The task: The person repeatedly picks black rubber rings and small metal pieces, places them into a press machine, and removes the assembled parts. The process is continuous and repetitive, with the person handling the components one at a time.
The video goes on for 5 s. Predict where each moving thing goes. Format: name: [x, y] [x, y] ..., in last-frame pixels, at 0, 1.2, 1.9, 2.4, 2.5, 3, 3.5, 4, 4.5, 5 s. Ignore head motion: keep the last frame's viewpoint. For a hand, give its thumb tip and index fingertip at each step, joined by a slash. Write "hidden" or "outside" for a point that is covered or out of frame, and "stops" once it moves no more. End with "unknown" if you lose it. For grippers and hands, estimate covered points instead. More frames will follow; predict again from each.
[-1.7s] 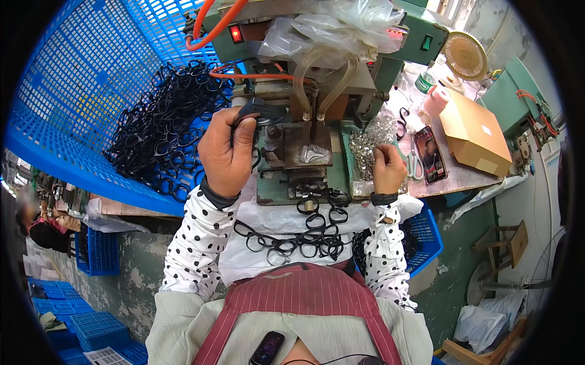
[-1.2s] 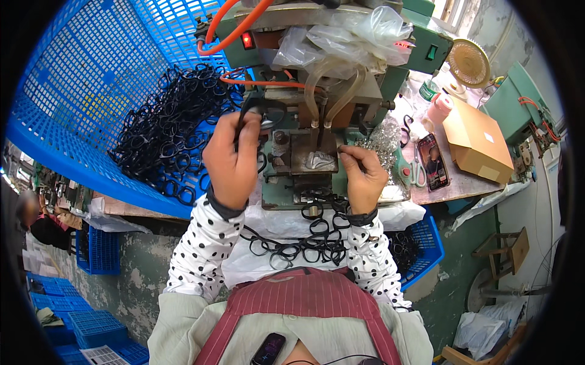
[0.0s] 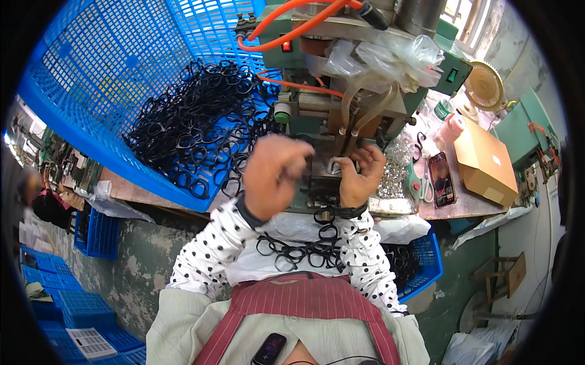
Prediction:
black eyeglass frame: [294, 169] [343, 200] [343, 200] hidden hidden hidden hidden hidden hidden hidden
black eyeglass frame: hidden [269, 107] [314, 183] [329, 189] [333, 197] [344, 201] [343, 202] [343, 202] [343, 202] hidden
black eyeglass frame: hidden hidden hidden hidden hidden hidden hidden [230, 121] [329, 179] [334, 197]
left hand: [305, 163]/[306, 149] [270, 134]/[267, 121] [302, 183]/[317, 169] [335, 220]/[354, 212] [335, 223]/[354, 216] [337, 213]/[357, 208] [248, 113]/[230, 111] [232, 121]/[238, 123] [340, 201]/[351, 188] [340, 221]/[354, 211]
right hand: [339, 157]/[358, 145] [402, 175]/[402, 173] [375, 167]/[377, 157] [339, 158]/[360, 141] [338, 158]/[360, 140] [388, 179]/[393, 174] [397, 173]/[400, 171] [396, 175]/[397, 169] [356, 170]/[361, 156] [339, 159]/[362, 139]

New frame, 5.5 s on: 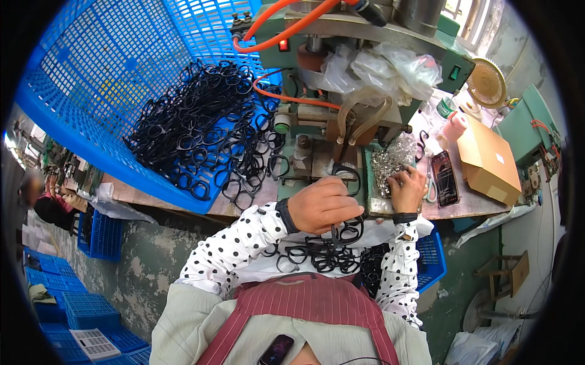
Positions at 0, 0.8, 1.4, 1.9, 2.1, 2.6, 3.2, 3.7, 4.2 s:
black eyeglass frame: hidden hidden [325, 177] [331, 192] [344, 200] stops
black eyeglass frame: hidden hidden hidden hidden hidden hidden [245, 166] [236, 180] [268, 145]
left hand: [340, 215]/[363, 209] [240, 142]/[235, 139] [334, 197]/[346, 185] [338, 221]/[354, 211] [343, 219]/[362, 209] [343, 220]/[360, 210] [254, 154]/[249, 151] [233, 179]/[233, 185] [269, 149]/[264, 140]
right hand: [391, 181]/[396, 176] [404, 170]/[406, 168] [366, 169]/[366, 159] [339, 159]/[358, 137] [369, 157]/[383, 141] [390, 178]/[396, 173] [401, 172]/[404, 172] stops

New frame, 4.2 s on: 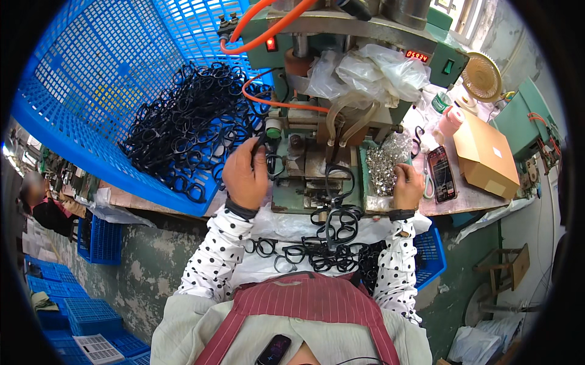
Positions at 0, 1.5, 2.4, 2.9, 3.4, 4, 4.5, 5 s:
black eyeglass frame: [261, 146] [267, 130] [333, 191] [341, 201] [339, 201] [339, 201] hidden hidden
black eyeglass frame: hidden hidden hidden hidden [266, 143] [244, 154] [327, 178] [341, 197]
left hand: [261, 150]/[256, 141] [270, 131]/[271, 124] [324, 211]/[344, 203] [333, 214]/[352, 206] [277, 154]/[264, 147] [244, 149]/[238, 139] [334, 208]/[347, 193] [334, 213]/[356, 205]
right hand: [396, 169]/[399, 167] [331, 159]/[352, 147] [343, 155]/[370, 133] [394, 178]/[397, 178] [397, 173]/[397, 170] [380, 167]/[380, 160] [340, 166]/[357, 146] [386, 156]/[399, 146]

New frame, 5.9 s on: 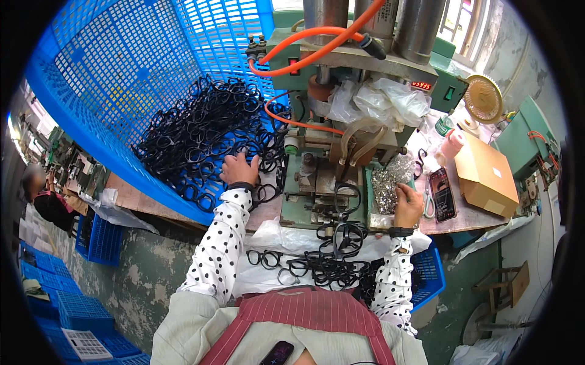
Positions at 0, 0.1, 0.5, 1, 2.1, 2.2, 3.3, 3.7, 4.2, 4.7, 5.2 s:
black eyeglass frame: hidden [242, 159] [238, 160] [252, 154] [347, 215] [347, 217] [347, 217] hidden hidden hidden hidden
black eyeglass frame: hidden hidden hidden hidden hidden hidden [249, 161] [290, 176] [347, 213] stops
left hand: [256, 160]/[242, 157] [254, 161]/[242, 158] [242, 165]/[242, 162] [258, 155]/[256, 148] [339, 238]/[348, 217] [334, 241]/[341, 212] [255, 159]/[257, 163] [288, 174]/[287, 163] [341, 227]/[356, 219] [323, 220]/[328, 212] [248, 183]/[248, 178]
right hand: [397, 190]/[400, 186] [398, 192]/[401, 186] [386, 187]/[387, 183] [352, 186]/[357, 175] [398, 192]/[401, 193] [400, 191]/[403, 193] [367, 186]/[366, 176] [344, 179]/[362, 160] [396, 190]/[404, 183] [400, 189]/[401, 187] [392, 188]/[393, 186]

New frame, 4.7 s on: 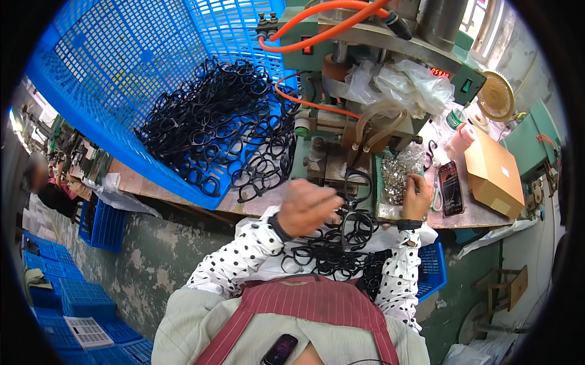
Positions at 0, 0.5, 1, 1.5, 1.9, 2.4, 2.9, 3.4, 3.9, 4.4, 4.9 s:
black eyeglass frame: hidden [249, 158] [324, 172] [339, 195] [354, 205] [357, 206] [357, 207] [357, 207] hidden hidden hidden
black eyeglass frame: hidden hidden hidden hidden hidden hidden [257, 163] [255, 167] [262, 154] [296, 130] [343, 188]
left hand: [330, 208]/[337, 199] [252, 167]/[253, 161] [328, 197]/[349, 186] [347, 225]/[364, 220] [344, 219]/[370, 216] [347, 220]/[364, 212] [265, 170]/[256, 165] [255, 174]/[250, 163] [264, 156]/[264, 149] [302, 135]/[300, 121] [340, 205]/[356, 193]
right hand: [408, 180]/[410, 177] [401, 178]/[402, 176] [372, 177]/[373, 163] [352, 165]/[373, 146] [404, 176]/[414, 171] [409, 186]/[413, 187] [415, 184]/[417, 181] [406, 187]/[407, 175] [403, 177]/[403, 169] [358, 171]/[363, 161] [360, 165]/[379, 146]

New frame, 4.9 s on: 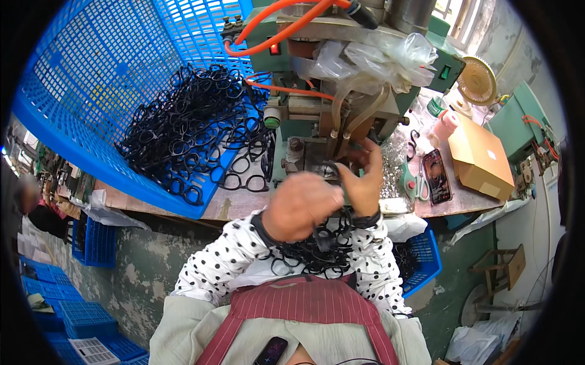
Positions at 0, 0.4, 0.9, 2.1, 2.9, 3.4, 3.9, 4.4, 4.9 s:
black eyeglass frame: [324, 187] [339, 204] [334, 204] hidden hidden hidden hidden hidden hidden
black eyeglass frame: [245, 182] [245, 182] hidden [325, 180] [341, 200] [342, 204] [342, 204] [342, 204] hidden
black eyeglass frame: hidden hidden hidden hidden hidden hidden [234, 147] [254, 156] [274, 162]
left hand: [322, 205]/[337, 192] [330, 215]/[350, 207] [273, 188]/[274, 180] [334, 212]/[350, 200] [334, 216]/[354, 207] [267, 140]/[261, 129] [242, 144]/[236, 140] [254, 154]/[258, 158] [277, 158]/[274, 144]
right hand: [340, 162]/[358, 141] [394, 181]/[400, 176] [396, 175]/[396, 174] [339, 170]/[353, 151] [383, 182]/[388, 177] [392, 172]/[394, 170] [385, 174]/[388, 171] [349, 175]/[348, 163] [332, 163]/[351, 143]

